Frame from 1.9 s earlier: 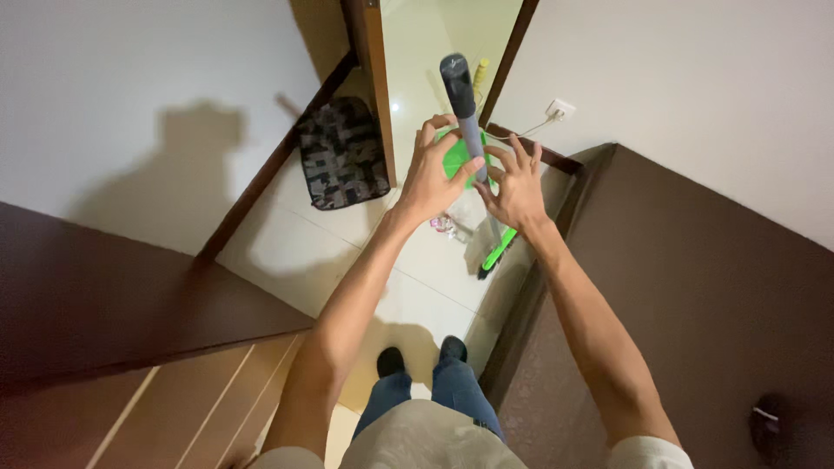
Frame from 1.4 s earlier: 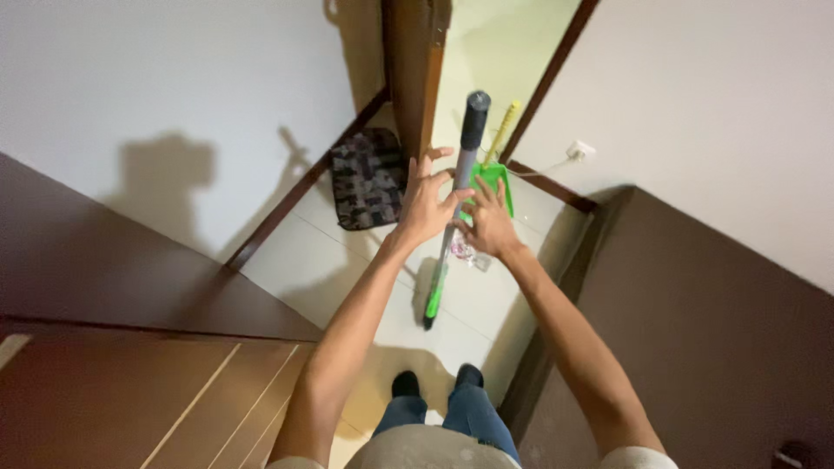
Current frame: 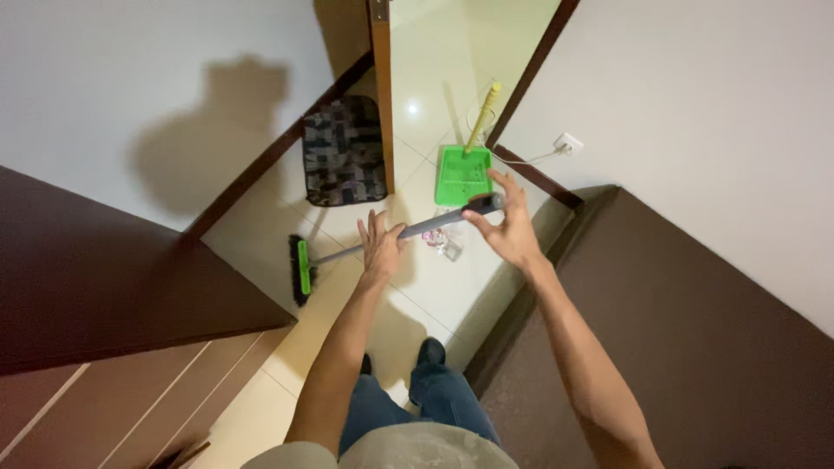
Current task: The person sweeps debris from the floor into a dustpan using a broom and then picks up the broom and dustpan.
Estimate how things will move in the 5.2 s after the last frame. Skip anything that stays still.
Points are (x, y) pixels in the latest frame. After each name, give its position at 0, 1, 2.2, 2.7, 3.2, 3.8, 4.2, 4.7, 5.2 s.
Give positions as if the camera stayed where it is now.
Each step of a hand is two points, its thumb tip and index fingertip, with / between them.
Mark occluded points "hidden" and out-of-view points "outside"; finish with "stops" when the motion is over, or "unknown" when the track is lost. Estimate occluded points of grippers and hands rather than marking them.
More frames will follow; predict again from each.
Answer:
green broom with grey handle: (370, 244) (368, 168) (446, 177) (507, 206) (526, 189) (441, 167) (403, 154) (421, 154) (476, 185)
left hand: (404, 242)/(405, 226) (424, 180)/(426, 170) (487, 205)/(483, 197) (547, 227)/(543, 215) (566, 211)/(565, 203) (483, 190)/(481, 179) (436, 183)/(433, 175) (454, 192)/(450, 187) (504, 221)/(501, 212)
right hand: (464, 218)/(487, 177) (487, 155)/(510, 135) (544, 190)/(570, 171) (611, 220)/(620, 206) (645, 200)/(649, 194) (546, 178)/(555, 174) (496, 172)/(503, 167) (511, 179)/(518, 179) (569, 214)/(576, 211)

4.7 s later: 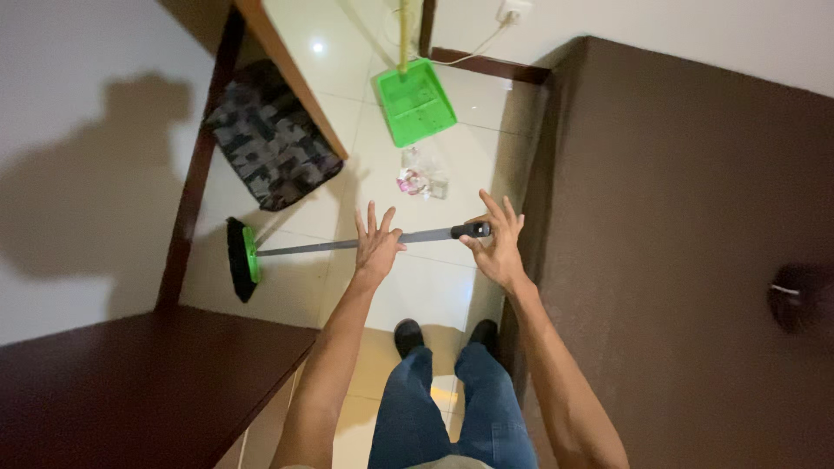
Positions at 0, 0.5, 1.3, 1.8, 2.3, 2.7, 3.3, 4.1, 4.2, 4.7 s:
green broom with grey handle: (339, 245) (419, 268) (508, 295) (430, 281) (315, 244) (298, 235) (359, 225) (480, 203) (486, 205) (474, 234)
left hand: (404, 250)/(396, 243) (476, 270)/(468, 257) (558, 280)/(553, 261) (495, 258)/(488, 245) (380, 226)/(380, 216) (362, 221)/(354, 212) (427, 223)/(421, 214) (535, 207)/(530, 192) (541, 208)/(536, 197) (530, 225)/(525, 212)
right hand: (458, 238)/(468, 227) (550, 274)/(558, 259) (669, 312)/(677, 299) (578, 275)/(590, 260) (449, 221)/(458, 202) (407, 208)/(413, 191) (485, 209)/(496, 196) (625, 211)/(635, 198) (635, 213)/(645, 200) (630, 235)/(640, 219)

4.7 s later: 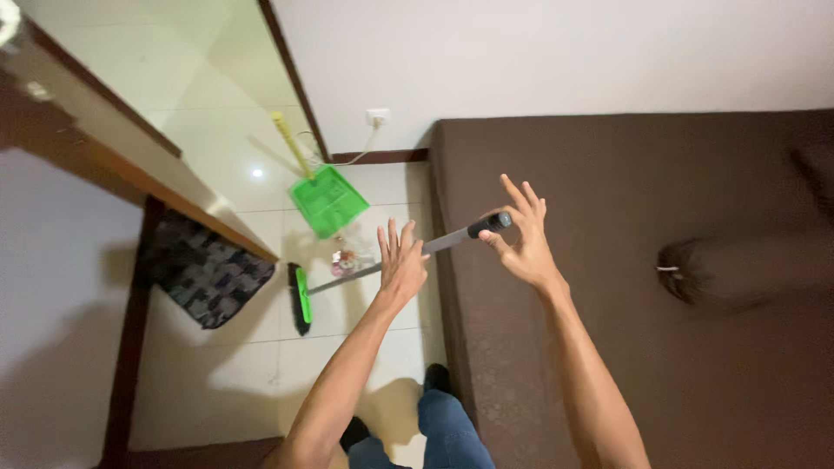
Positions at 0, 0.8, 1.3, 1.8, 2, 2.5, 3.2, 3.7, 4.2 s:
green broom with grey handle: (370, 270) (212, 349) (215, 339) (305, 314) (333, 298) (412, 232) (334, 249) (326, 236) (351, 217)
left hand: (425, 257)/(419, 248) (281, 318)/(274, 303) (286, 324)/(280, 315) (369, 295)/(361, 285) (394, 278)/(384, 267) (437, 227)/(429, 220) (379, 231)/(375, 226) (381, 224)/(377, 219) (404, 209)/(399, 196)
right hand: (479, 238)/(483, 225) (312, 289)/(313, 271) (320, 302)/(323, 286) (407, 271)/(411, 255) (433, 253)/(434, 239) (482, 212)/(480, 197) (425, 203)/(427, 189) (415, 200)/(420, 187) (441, 175)/(450, 164)

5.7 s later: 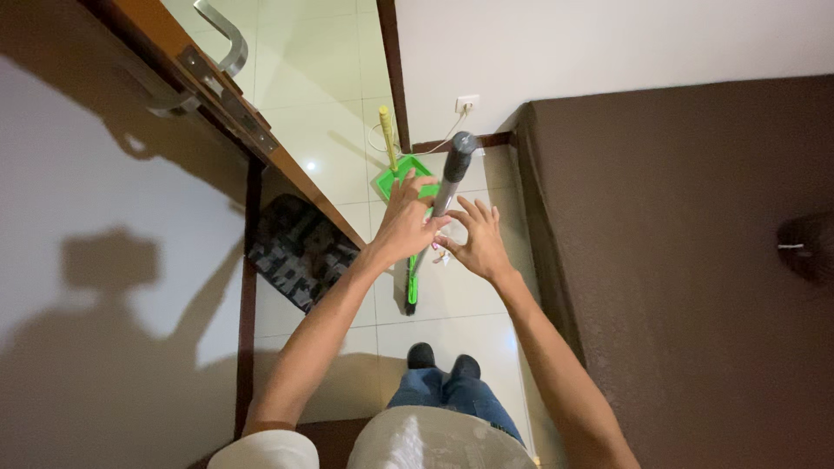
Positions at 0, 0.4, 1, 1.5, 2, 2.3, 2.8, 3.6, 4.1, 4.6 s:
green broom with grey handle: (431, 224) (486, 231) (528, 239) (514, 214) (497, 227) (497, 223) (485, 205) (473, 166) (480, 169) (517, 176)
green dustpan with yellow handle: (401, 177) (401, 177) (401, 177) (401, 177) (401, 177) (401, 177) (401, 177) (401, 177) (386, 155) (383, 162)
left hand: (448, 222)/(442, 209) (508, 231)/(498, 219) (537, 237)/(539, 193) (441, 178)/(452, 131) (383, 161)/(392, 119) (381, 160)/(391, 118) (376, 151)/(381, 112) (372, 123)/(371, 89) (354, 118)/(353, 108) (338, 138)/(339, 130)
right hand: (436, 242)/(448, 212) (473, 250)/(480, 229) (520, 246)/(531, 237) (508, 214)/(523, 209) (483, 228)/(487, 230) (476, 228)/(484, 230) (471, 207)/(486, 207) (466, 169)/(480, 170) (473, 169)/(485, 168) (502, 180)/(507, 180)

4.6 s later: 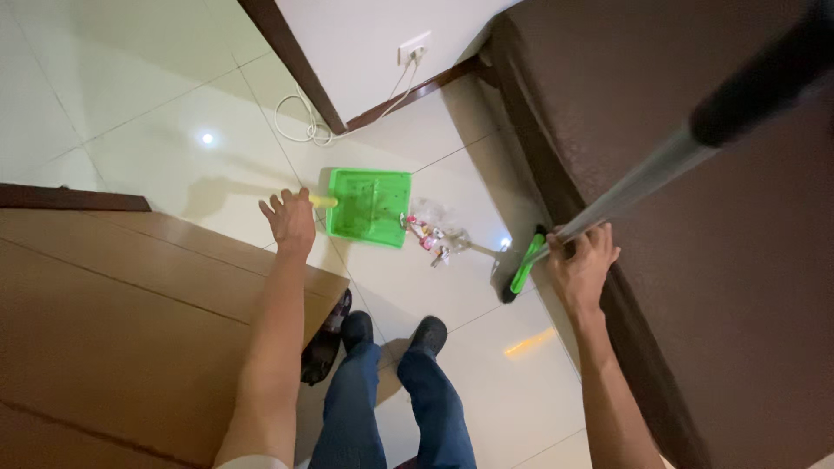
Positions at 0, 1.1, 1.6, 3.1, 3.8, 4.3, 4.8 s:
green broom with grey handle: (571, 231) (569, 249) (546, 230) (588, 177) (496, 225) (509, 209) (565, 158)
green dustpan with yellow handle: (367, 206) (365, 188) (361, 195) (387, 234) (368, 249) (365, 243) (385, 246)
pile of crumpled wrappers: (433, 234) (433, 234) (421, 216) (391, 236) (386, 246) (380, 242) (394, 244)
left hand: (304, 208)/(302, 195) (307, 188)/(307, 173) (311, 198)/(311, 180) (354, 254)/(342, 241) (342, 262)/(330, 249) (346, 261)/(330, 248) (370, 261)/(355, 251)
right hand: (551, 240)/(558, 237) (561, 245)/(571, 241) (538, 224)/(541, 227) (574, 180)/(578, 170) (473, 229)/(482, 223) (492, 208)/(511, 183) (550, 164)/(558, 152)

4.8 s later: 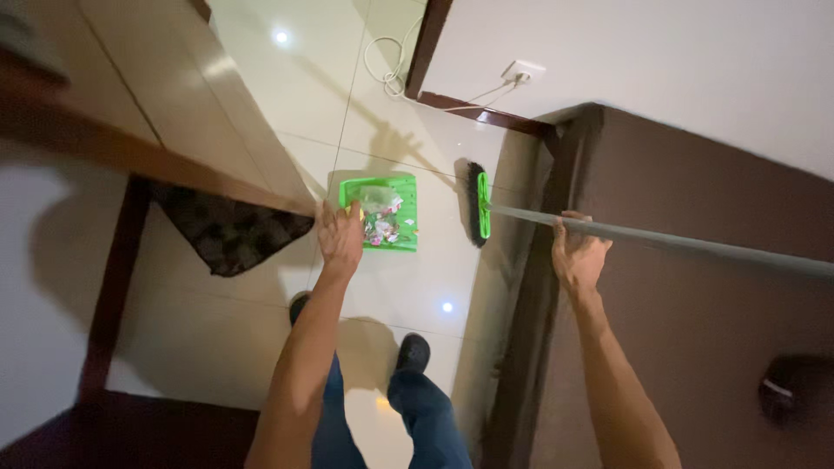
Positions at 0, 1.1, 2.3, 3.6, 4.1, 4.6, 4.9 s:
green broom with grey handle: (568, 224) (487, 236) (462, 215) (387, 285) (445, 255) (357, 285) (305, 319)
green dustpan with yellow handle: (379, 212) (347, 252) (258, 297) (277, 327) (269, 337) (238, 358) (222, 362)
pile of crumpled wrappers: (382, 219) (357, 254) (277, 289) (297, 319) (290, 328) (266, 343) (256, 342)
left hand: (361, 216)/(353, 201) (331, 270)/(319, 253) (221, 314)/(203, 302) (263, 349)/(244, 339) (249, 369)/(245, 343) (227, 389)/(216, 361) (209, 389)/(204, 361)
right hand: (555, 222)/(566, 217) (467, 235)/(477, 233) (447, 217)/(458, 210) (369, 288)/(383, 283) (426, 259)/(441, 250) (342, 297)/(352, 288) (285, 327)/(303, 317)

